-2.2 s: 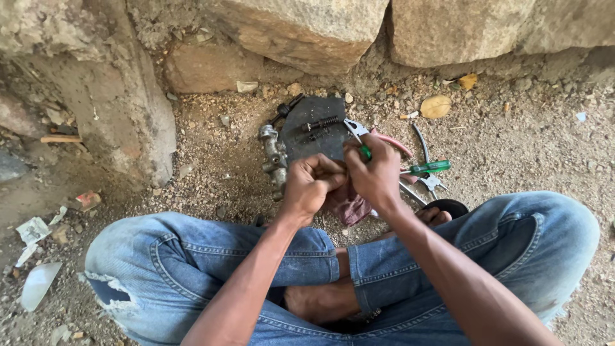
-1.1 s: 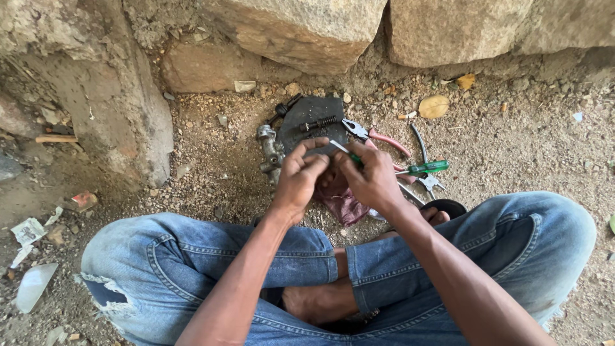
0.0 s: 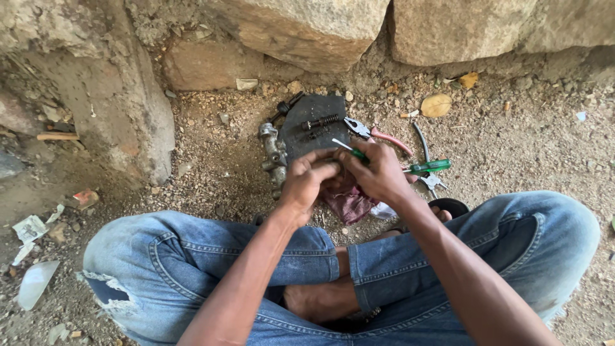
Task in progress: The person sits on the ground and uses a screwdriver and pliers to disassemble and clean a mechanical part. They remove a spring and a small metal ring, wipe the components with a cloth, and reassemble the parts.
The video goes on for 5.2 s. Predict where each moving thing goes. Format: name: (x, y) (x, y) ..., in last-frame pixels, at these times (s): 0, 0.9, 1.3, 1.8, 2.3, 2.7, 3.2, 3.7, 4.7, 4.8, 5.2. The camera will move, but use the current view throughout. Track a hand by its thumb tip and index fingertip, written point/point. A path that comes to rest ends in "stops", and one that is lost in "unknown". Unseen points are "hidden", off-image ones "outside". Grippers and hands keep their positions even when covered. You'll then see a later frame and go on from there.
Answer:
small green-handled screwdriver: (354, 152) (362, 149) (374, 136) (373, 138) (372, 139) (373, 137) (342, 157) (335, 167) (333, 153) (332, 154) (325, 154)
metal master cylinder body: (274, 157) (274, 157) (274, 157) (274, 157) (276, 159) (289, 143) (295, 144) (301, 147) stops
maroon cloth rag: (350, 200) (350, 200) (372, 192) (380, 196) (361, 199) stops
left hand: (337, 169)/(340, 157) (336, 166)/(335, 147) (356, 208)/(356, 196) (357, 202)/(367, 185) (287, 161)/(268, 156) (283, 143)/(289, 125) (298, 143)/(292, 129) (307, 162)/(300, 136) (318, 175)/(314, 136) (321, 175)/(315, 138) (321, 182)/(314, 143)
right hand: (344, 157)/(345, 154) (342, 162)/(340, 156) (361, 139)/(365, 147) (357, 145)/(359, 136) (355, 145)/(359, 135) (356, 153)/(361, 146) (330, 172)/(327, 162) (323, 178)/(326, 171) (318, 177)/(327, 145) (314, 179)/(324, 146) (315, 188)/(316, 139)

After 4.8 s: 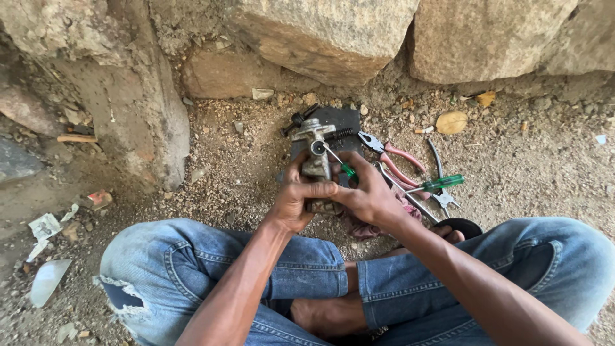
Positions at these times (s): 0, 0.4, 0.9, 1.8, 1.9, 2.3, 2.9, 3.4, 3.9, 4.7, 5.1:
small green-handled screwdriver: (344, 166) (337, 167) (346, 163) (343, 159) (370, 142) (378, 152) (390, 165) (373, 176) (369, 175) (366, 171) (361, 187)
metal master cylinder body: (317, 165) (315, 165) (320, 167) (314, 164) (301, 159) (283, 158) (285, 148) (284, 156) (281, 154) (268, 164) (268, 164)
left hand: (332, 188)/(327, 150) (332, 195)/(326, 155) (319, 166)/(328, 147) (328, 166)/(322, 149) (309, 149)/(307, 145) (291, 141)/(286, 142) (286, 165)/(276, 143) (282, 171)/(282, 143) (290, 167)/(279, 136) (325, 196)/(335, 175) (305, 195)/(311, 200)
right hand: (325, 191)/(336, 158) (325, 200)/(329, 151) (337, 193)/(333, 153) (330, 185)/(332, 151) (352, 154)/(357, 137) (375, 156)/(370, 147) (379, 175)/(382, 158) (367, 186)/(377, 176) (361, 186)/(378, 177) (366, 185)/(361, 172) (364, 195)/(369, 188)

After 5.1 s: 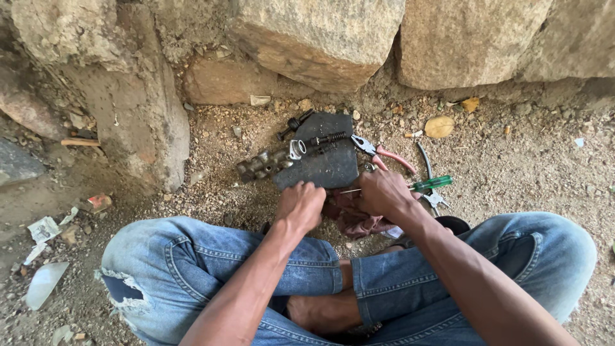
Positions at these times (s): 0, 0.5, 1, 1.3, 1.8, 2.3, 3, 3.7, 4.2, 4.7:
small green-handled screwdriver: (356, 190) (363, 198) (371, 157) (371, 181) (363, 195) stops
red-handled pliers: (376, 152) (376, 152) (376, 152) (376, 152) (377, 155) (386, 131) (365, 152) (362, 163) (366, 157) (360, 164)
small dark metal piston: hidden hidden (327, 170) (315, 159) (314, 159) (310, 153) (313, 157) (306, 161) (308, 160) (312, 163)
left hand: (301, 200)/(307, 204) (302, 206)/(308, 207) (319, 181)/(319, 173) (312, 167)/(317, 159) (304, 158)/(310, 148) (299, 151)/(306, 144) (305, 156)/(309, 147) (295, 150)/(301, 148) (303, 156)/(308, 151) (311, 162)/(316, 157)
right hand: (359, 198)/(363, 192) (367, 212)/(360, 207) (352, 173)/(352, 163) (364, 185)/(356, 178) (372, 165)/(378, 159) (412, 156)/(398, 148) (402, 174)/(370, 152) (384, 175)/(372, 163) (405, 173)/(375, 157) (384, 173)/(368, 163)

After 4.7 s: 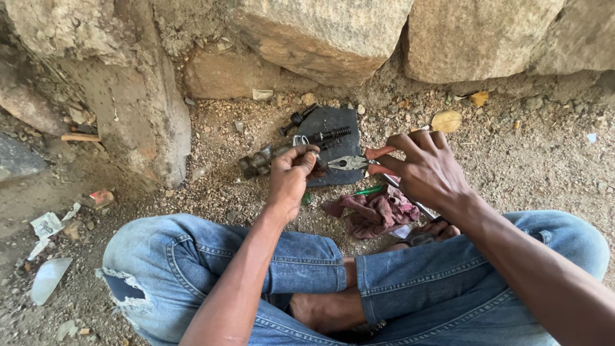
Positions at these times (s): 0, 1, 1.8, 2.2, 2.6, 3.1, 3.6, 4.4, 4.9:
red-handled pliers: (367, 161) (386, 157) (374, 152) (365, 160) stops
small dark metal piston: (315, 159) (297, 154) (312, 160) (316, 160) (314, 156) (317, 151) (319, 153) stops
left hand: (315, 157)/(320, 152) (287, 147)/(295, 144) (306, 155)/(312, 147) (310, 154)/(320, 150) (304, 152)/(309, 148) (307, 154)/(311, 149) (310, 156)/(310, 152) (314, 160)/(313, 157) (314, 162)/(313, 156)
right hand: (389, 169)/(373, 158) (412, 172)/(400, 157) (408, 171)/(384, 152) (390, 172)/(369, 158) (395, 182)/(368, 160) (386, 166)/(368, 144) (397, 179)/(367, 143) (395, 178)/(370, 149) (380, 172)/(373, 149)

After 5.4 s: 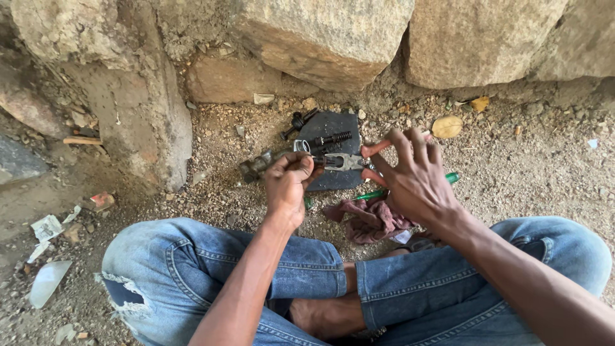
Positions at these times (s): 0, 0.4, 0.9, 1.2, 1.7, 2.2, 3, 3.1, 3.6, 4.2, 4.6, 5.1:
small green-handled screwdriver: (368, 196) (368, 196) (368, 196) (368, 196) (364, 197) (373, 168) (358, 169) (358, 169) (357, 172) hidden hidden hidden
red-handled pliers: (362, 162) (358, 161) (408, 138) (398, 156) stops
small dark metal piston: (319, 161) (316, 161) (312, 164) (313, 172) (321, 171) (321, 171) (326, 175) (326, 175) (326, 177) (328, 181) (322, 180) (319, 185)
left hand: (310, 167)/(309, 159) (308, 164)/(307, 158) (302, 159)/(307, 155) (306, 162)/(316, 157) (315, 163)/(334, 159) (317, 168)/(331, 169) (326, 171)/(332, 177) (326, 170)/(331, 178) (326, 172)/(329, 178) (325, 177)/(332, 181) (314, 171)/(326, 175) (311, 177)/(320, 178)
right hand: (370, 176)/(372, 156) (380, 181)/(367, 158) (419, 165)/(405, 135) (415, 177)/(399, 154) (373, 191)/(367, 188) (387, 166)/(373, 160) (359, 176)/(355, 163) (361, 176)/(355, 163) (361, 180)/(353, 165) (347, 202)/(345, 176) (349, 191)/(340, 174) (341, 208)/(329, 180)

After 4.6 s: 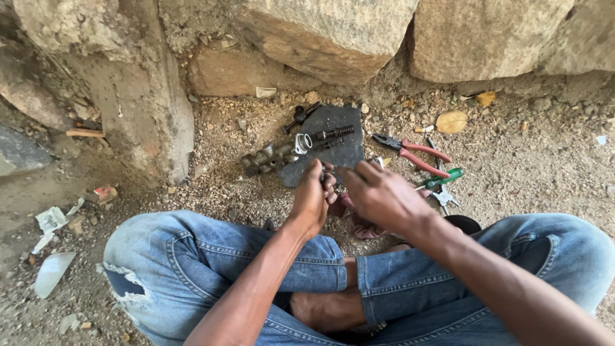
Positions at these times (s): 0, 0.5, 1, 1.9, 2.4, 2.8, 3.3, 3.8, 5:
small green-handled screwdriver: hidden hidden hidden hidden (328, 173) (338, 178) (351, 181) (362, 184) (361, 169)
small dark metal piston: (325, 175) (321, 179) (322, 180) (321, 179) (321, 169) (328, 169) (342, 184) (348, 189) (343, 184)
left hand: (317, 165)/(329, 170) (313, 171)/(322, 173) (314, 172)/(323, 173) (316, 166)/(326, 169) (312, 161)/(323, 163) (319, 163)/(336, 165) (333, 172)/(345, 183) (339, 175)/(346, 197) (341, 162)/(344, 190)
right hand: (352, 186)/(343, 168) (343, 202)/(331, 174) (342, 200)/(332, 174) (343, 189)/(332, 168) (342, 195)/(331, 167) (343, 183)/(336, 161) (353, 193)/(347, 171) (370, 187)/(356, 175) (348, 178)/(348, 174)

